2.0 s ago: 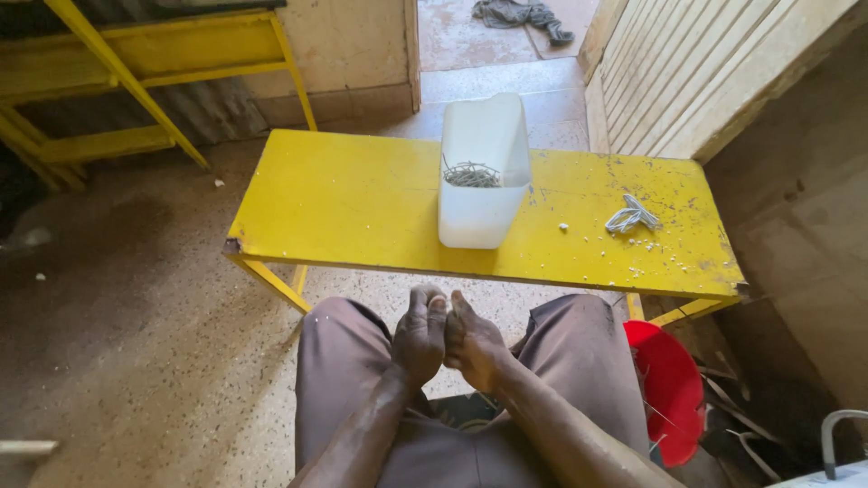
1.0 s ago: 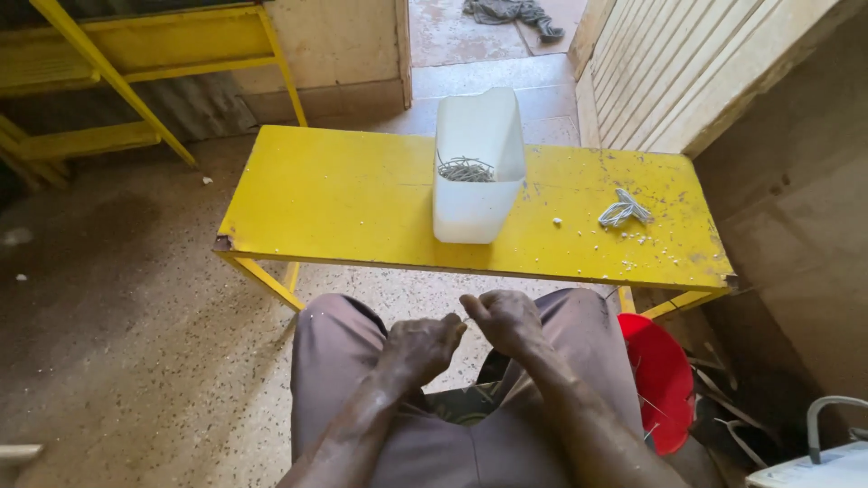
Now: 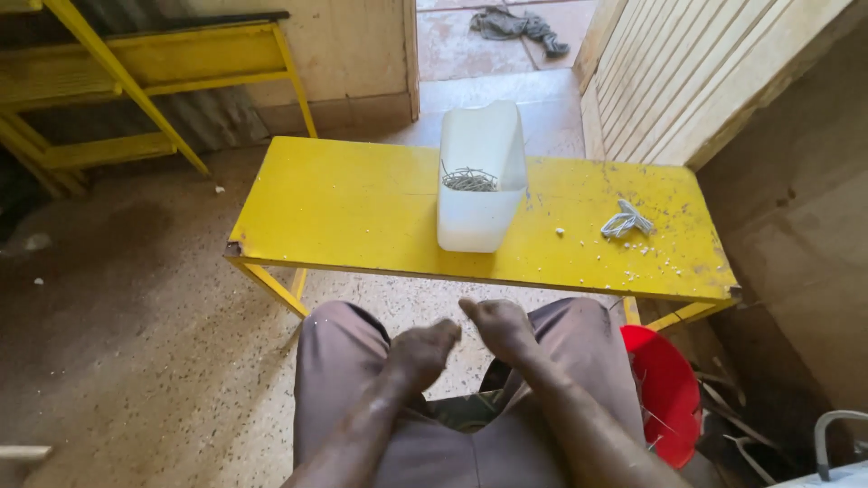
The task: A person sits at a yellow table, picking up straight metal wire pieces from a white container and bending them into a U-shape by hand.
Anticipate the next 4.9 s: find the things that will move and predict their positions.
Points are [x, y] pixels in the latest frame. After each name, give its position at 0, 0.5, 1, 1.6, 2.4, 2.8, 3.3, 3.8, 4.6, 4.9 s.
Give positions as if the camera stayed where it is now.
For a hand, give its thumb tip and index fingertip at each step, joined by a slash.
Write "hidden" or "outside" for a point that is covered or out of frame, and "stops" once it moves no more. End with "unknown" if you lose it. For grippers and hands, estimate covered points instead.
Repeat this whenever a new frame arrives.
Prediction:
coiled bundle of metal wire: hidden [442, 308] [439, 321] [426, 304] [460, 365] [451, 344] [445, 312] [443, 301] [429, 290] [433, 304]
left hand: [458, 327]/[452, 340] [442, 315]/[449, 291] [441, 302]/[437, 299] [411, 282]/[406, 274] [476, 347]/[478, 347] [453, 310]/[451, 328] [438, 306]/[433, 271] [444, 309]/[448, 309] [420, 294]/[430, 308] [422, 301]/[422, 319]
right hand: [454, 302]/[476, 328] [484, 237]/[483, 249] [442, 276]/[446, 277] [453, 290]/[450, 278] [442, 319]/[443, 315] [454, 292]/[464, 312] [498, 270]/[498, 291] [487, 271]/[470, 290] [473, 274]/[470, 308] [465, 291]/[471, 317]

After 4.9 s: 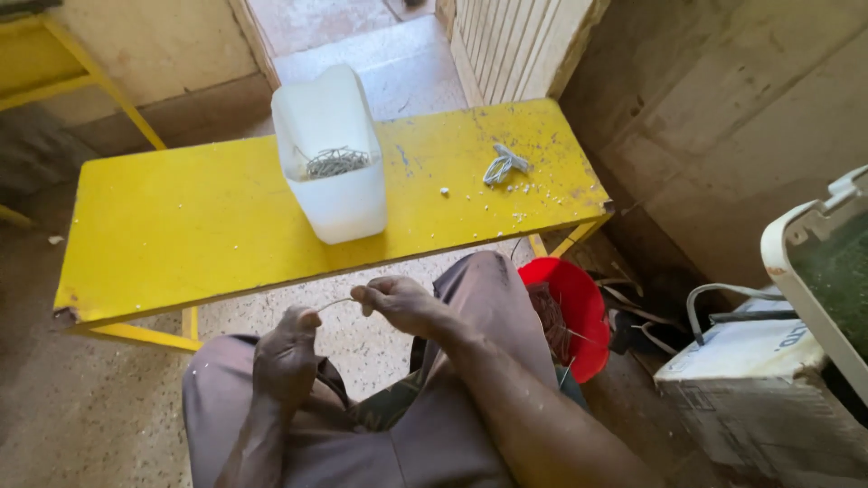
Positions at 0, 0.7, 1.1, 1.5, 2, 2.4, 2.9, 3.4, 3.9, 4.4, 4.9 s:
coiled bundle of metal wire: [323, 308] [319, 286] [325, 300] [341, 303] [334, 303] [324, 302] [312, 301] [346, 314] [358, 325] [360, 319] hidden
left hand: [309, 309]/[318, 326] [294, 290]/[317, 323] [309, 323]/[323, 320] [330, 309]/[334, 320] [327, 307]/[329, 323] [321, 308]/[327, 322] [326, 316]/[323, 309] [349, 313]/[352, 298] [365, 344]/[359, 347] [361, 322]/[359, 323] [368, 321]/[361, 322]
right hand: [352, 285]/[369, 309] [351, 267]/[359, 299] [348, 286]/[367, 309] [358, 293]/[378, 314] [352, 299]/[376, 317] [361, 295]/[382, 314] [311, 121]/[321, 91] [357, 292]/[361, 311] [351, 315]/[377, 319] [342, 294]/[359, 315] [359, 283]/[373, 307]

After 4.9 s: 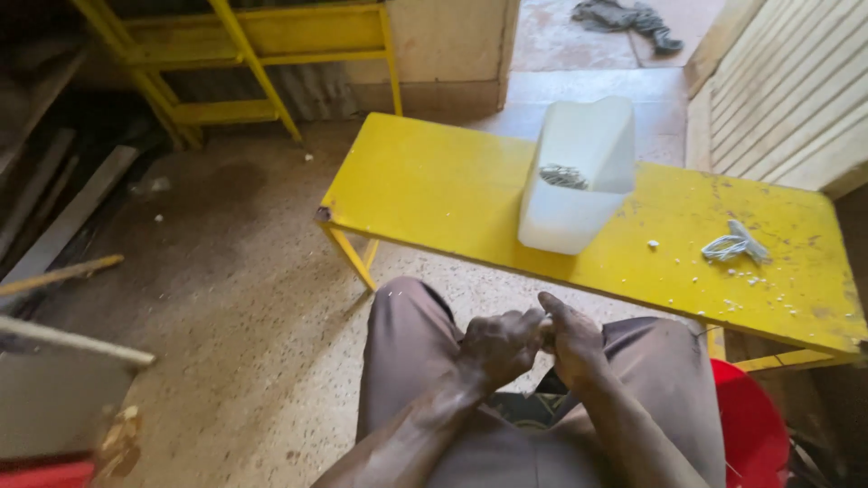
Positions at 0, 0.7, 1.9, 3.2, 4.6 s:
coiled bundle of metal wire: hidden hidden hidden [530, 302] [516, 333]
left hand: [543, 333]/[534, 331] [546, 330]/[533, 337] [532, 365]/[508, 369] [536, 306]/[532, 308] [522, 312]/[531, 315]
right hand: [542, 297]/[544, 323] [537, 298]/[546, 321] [536, 331]/[550, 355] [544, 303]/[541, 317] [548, 303]/[545, 320]

